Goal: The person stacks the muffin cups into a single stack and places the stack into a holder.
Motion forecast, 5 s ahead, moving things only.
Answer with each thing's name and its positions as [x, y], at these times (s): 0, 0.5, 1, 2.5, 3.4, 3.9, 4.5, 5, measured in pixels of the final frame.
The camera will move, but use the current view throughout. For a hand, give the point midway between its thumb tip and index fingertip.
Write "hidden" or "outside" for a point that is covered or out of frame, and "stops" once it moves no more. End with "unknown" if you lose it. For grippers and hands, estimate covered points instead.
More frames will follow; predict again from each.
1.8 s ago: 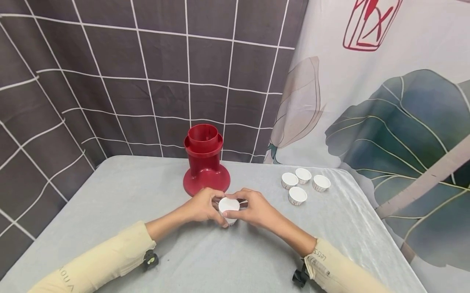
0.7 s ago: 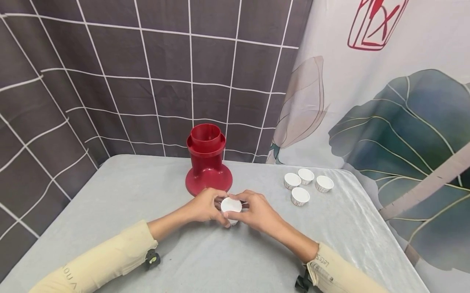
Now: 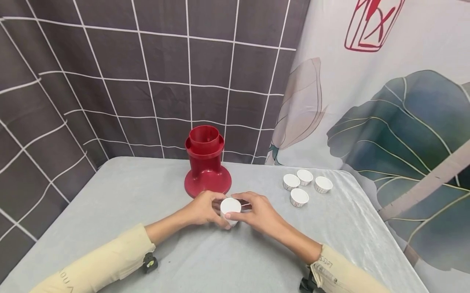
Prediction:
left hand: [235, 217] [236, 213] stops
right hand: [230, 208] [234, 207] [244, 202] [285, 186] [299, 190] [300, 195] [296, 197] [296, 198]

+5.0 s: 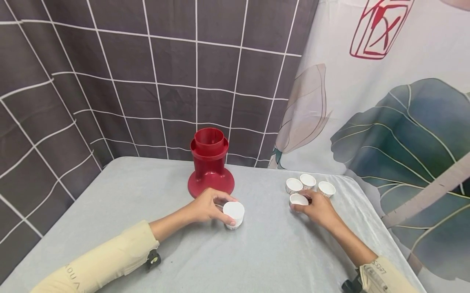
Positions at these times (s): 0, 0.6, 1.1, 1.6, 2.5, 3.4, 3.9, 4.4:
white paper muffin cup: [298, 202] [294, 198] [290, 193] [280, 190] [266, 187] [250, 193] [238, 199] [235, 204]
right hand: [298, 202] [295, 196] [290, 192] [280, 188] [265, 185] [249, 191] [238, 199] [234, 204]

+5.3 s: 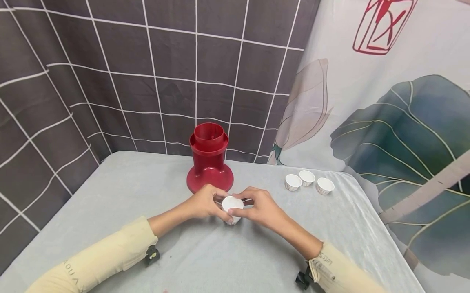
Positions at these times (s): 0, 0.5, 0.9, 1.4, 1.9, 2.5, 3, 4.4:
right hand: [234, 207] [233, 208] [233, 208] [233, 208] [235, 205] [246, 197] [252, 194] [273, 179]

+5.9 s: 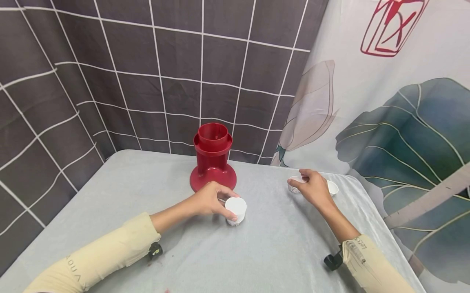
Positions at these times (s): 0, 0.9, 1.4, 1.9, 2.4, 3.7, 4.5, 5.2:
white paper muffin cup: [295, 184] [295, 185] [294, 186] [292, 187] [286, 186] [265, 186] [252, 190] [240, 197]
right hand: [298, 176] [296, 181] [293, 184] [291, 184] [284, 184] [262, 184] [248, 188] [235, 196]

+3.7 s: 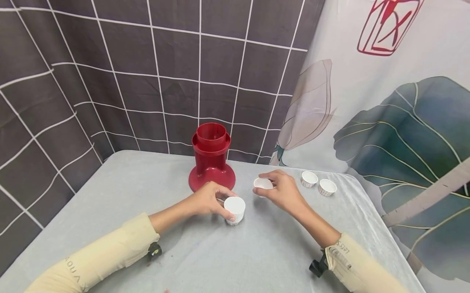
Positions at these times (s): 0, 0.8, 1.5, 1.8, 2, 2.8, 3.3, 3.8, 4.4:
white paper muffin cup: [263, 186] [250, 189] [238, 196] [236, 200] [235, 203] stops
right hand: [260, 184] [246, 187] [233, 195] [231, 200] [230, 203] [234, 207] stops

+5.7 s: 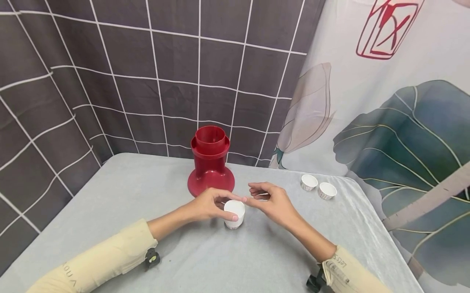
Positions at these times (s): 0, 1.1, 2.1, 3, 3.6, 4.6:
right hand: [249, 193] [259, 189] [270, 183] [281, 178] [295, 174] [310, 177]

